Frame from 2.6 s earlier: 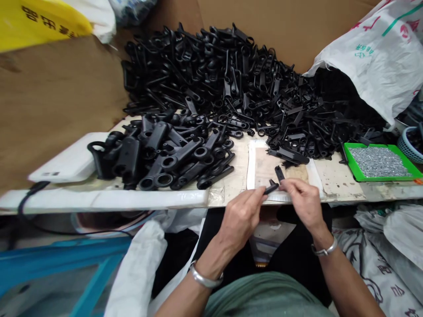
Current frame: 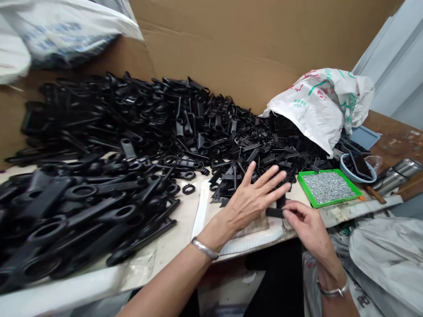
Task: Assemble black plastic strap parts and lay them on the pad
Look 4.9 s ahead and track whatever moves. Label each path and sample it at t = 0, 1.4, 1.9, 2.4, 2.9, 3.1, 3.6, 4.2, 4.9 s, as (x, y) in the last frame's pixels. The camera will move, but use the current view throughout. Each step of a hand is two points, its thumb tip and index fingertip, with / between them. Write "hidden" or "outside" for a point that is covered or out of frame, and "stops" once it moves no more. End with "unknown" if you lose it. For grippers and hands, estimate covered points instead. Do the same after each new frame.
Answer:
black plastic strap body with ring end: hidden (217, 238) (219, 237) (221, 243) (214, 254) (216, 251) (224, 250) (218, 235) (234, 248)
flat black plastic cover strip: (275, 212) (224, 229) (222, 231) (222, 240) (216, 246) (218, 243) (226, 248) (225, 238) (234, 248)
left hand: (271, 194)/(289, 185) (223, 245)/(231, 225) (224, 246)/(229, 218) (224, 253)/(237, 232) (210, 251)/(225, 256) (213, 252)/(232, 248) (222, 261)/(233, 247) (217, 251)/(212, 231) (228, 269)/(239, 261)
right hand: (285, 211)/(281, 213) (220, 240)/(228, 241) (220, 241)/(229, 261) (222, 235)/(222, 220) (222, 242)/(219, 218) (222, 242)/(221, 219) (218, 251)/(218, 241) (234, 236)/(237, 232) (212, 266)/(226, 255)

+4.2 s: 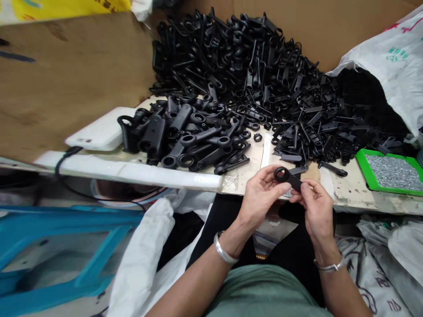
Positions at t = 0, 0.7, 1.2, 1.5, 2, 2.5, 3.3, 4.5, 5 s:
black plastic strap body with ring end: (288, 178) (301, 191) (300, 190) (301, 188) (288, 188) hidden hidden hidden hidden
flat black plastic cover strip: (293, 181) (301, 191) (300, 190) (301, 188) (288, 188) hidden hidden hidden hidden
black plastic strap body with ring end: hidden hidden hidden hidden hidden hidden (274, 186) (281, 179) (286, 192)
flat black plastic cover strip: (333, 169) (333, 169) (333, 169) (333, 169) (333, 169) (333, 170) (294, 174) (296, 191) (322, 180)
left hand: (294, 187)/(284, 173) (294, 204)/(302, 202) (290, 204)/(295, 208) (290, 201)/(301, 198) (277, 194)/(288, 191) (203, 118)/(206, 115) (275, 180)/(281, 179) (285, 178)/(290, 177) (288, 186)/(293, 187)
right hand: (301, 183)/(298, 182) (287, 197)/(295, 194) (289, 194)/(293, 190) (288, 188)/(294, 189) (292, 191)/(290, 191) (339, 173)/(336, 171) (292, 175)/(291, 172) (297, 194)/(291, 191) (327, 182)/(323, 176)

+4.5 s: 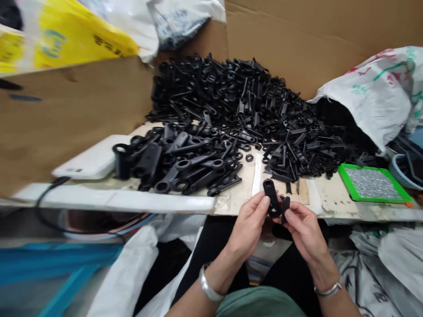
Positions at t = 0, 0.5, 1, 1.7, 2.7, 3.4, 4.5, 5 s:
black plastic strap body with ring end: (272, 197) (277, 209) (279, 210) (281, 204) (281, 214) (280, 212) (293, 220) (292, 225)
flat black plastic cover strip: (286, 208) (311, 195) (303, 200) (283, 201) (283, 213) (282, 212) (294, 219) (293, 224)
left hand: (275, 197)/(280, 194) (278, 204)/(283, 204) (280, 208)/(282, 200) (285, 221)/(285, 196) (283, 222)/(289, 211) (276, 216)/(271, 196) (289, 226)/(289, 224) (283, 229)/(290, 229)
right hand: (286, 210)/(281, 207) (315, 196)/(312, 191) (307, 205)/(306, 198) (283, 211)/(282, 206) (286, 209)/(280, 205) (289, 217)/(282, 215) (292, 221)/(293, 222) (288, 226)/(287, 225)

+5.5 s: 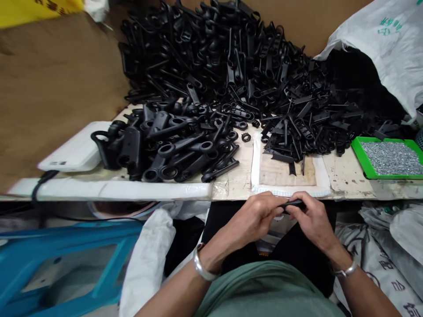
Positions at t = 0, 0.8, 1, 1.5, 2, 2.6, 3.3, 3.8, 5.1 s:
black plastic strap body with ring end: (293, 204) (203, 142) (182, 127) stops
flat black plastic cover strip: (293, 203) (202, 142) (180, 127) stops
black plastic strap body with ring end: hidden hidden hidden hidden (278, 174) (276, 177) (287, 175) (294, 185) (291, 188)
flat black plastic cover strip: hidden (302, 164) (311, 170) (356, 171) (293, 188) (283, 172) (290, 173) (295, 184) (291, 187)
left hand: (282, 208)/(292, 206) (233, 121)/(234, 120) (324, 144)/(307, 149) (300, 124)/(294, 130) (280, 169)/(283, 163) (280, 175)/(288, 169) (284, 186)/(290, 167) (290, 195)/(300, 178) (291, 195)/(295, 202)
right hand: (287, 203)/(288, 203) (297, 166)/(300, 164) (306, 171)/(306, 168) (354, 176)/(352, 167) (292, 193)/(286, 180) (280, 179)/(281, 168) (288, 178)/(285, 174) (300, 176)/(297, 159) (292, 181)/(287, 174)

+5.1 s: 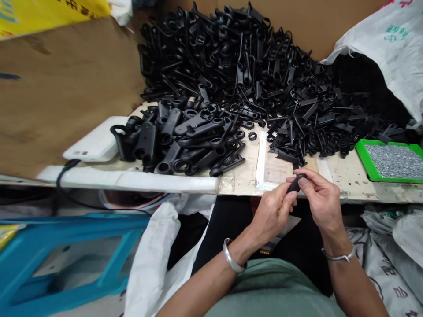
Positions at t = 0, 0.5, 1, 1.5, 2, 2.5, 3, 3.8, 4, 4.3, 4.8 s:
black plastic strap body with ring end: (295, 184) (286, 186) (282, 181) hidden hidden hidden hidden hidden hidden hidden hidden
flat black plastic cover strip: (295, 183) (287, 185) (283, 180) hidden hidden hidden hidden hidden hidden hidden hidden
black plastic strap body with ring end: hidden hidden hidden hidden hidden hidden (262, 174) (283, 194) (283, 187) (286, 186) (279, 180)
flat black plastic cover strip: (288, 158) (288, 158) (288, 158) (285, 160) (318, 171) (319, 176) (301, 193) (285, 190) (284, 186) (286, 185) (280, 179)
left hand: (295, 191)/(298, 198) (293, 195)/(294, 196) (278, 189)/(284, 188) (212, 143)/(210, 126) (252, 131)/(258, 128) (288, 133)/(289, 138) (267, 164)/(272, 157) (284, 177)/(294, 197) (294, 191)/(296, 186) (289, 194)/(295, 190) (280, 187)/(285, 182)
right hand: (297, 177)/(292, 171) (291, 177)/(287, 172) (280, 182)/(278, 170) (296, 161)/(291, 162) (329, 175)/(328, 176) (328, 180)/(330, 173) (310, 182)/(309, 176) (292, 174)/(282, 168) (293, 174)/(286, 169) (289, 181)/(282, 174) (283, 177)/(277, 172)

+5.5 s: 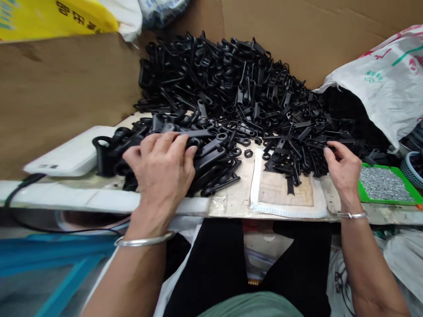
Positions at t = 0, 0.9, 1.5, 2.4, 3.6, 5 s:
black plastic strap body with ring end: hidden (267, 207) (276, 213) (277, 217) (278, 213) (283, 216)
flat black plastic cover strip: hidden (287, 168) (283, 229) (279, 215) (279, 212) (284, 215)
left hand: (197, 145)/(191, 140) (270, 203)/(275, 210) (279, 210)/(286, 205) (277, 216)/(285, 207) (284, 222)/(290, 211) (281, 225)/(288, 223)
right hand: (325, 149)/(324, 143) (289, 173)/(286, 162) (295, 215)/(285, 210) (290, 203)/(284, 196) (288, 207)/(282, 201) (292, 215)/(288, 207)

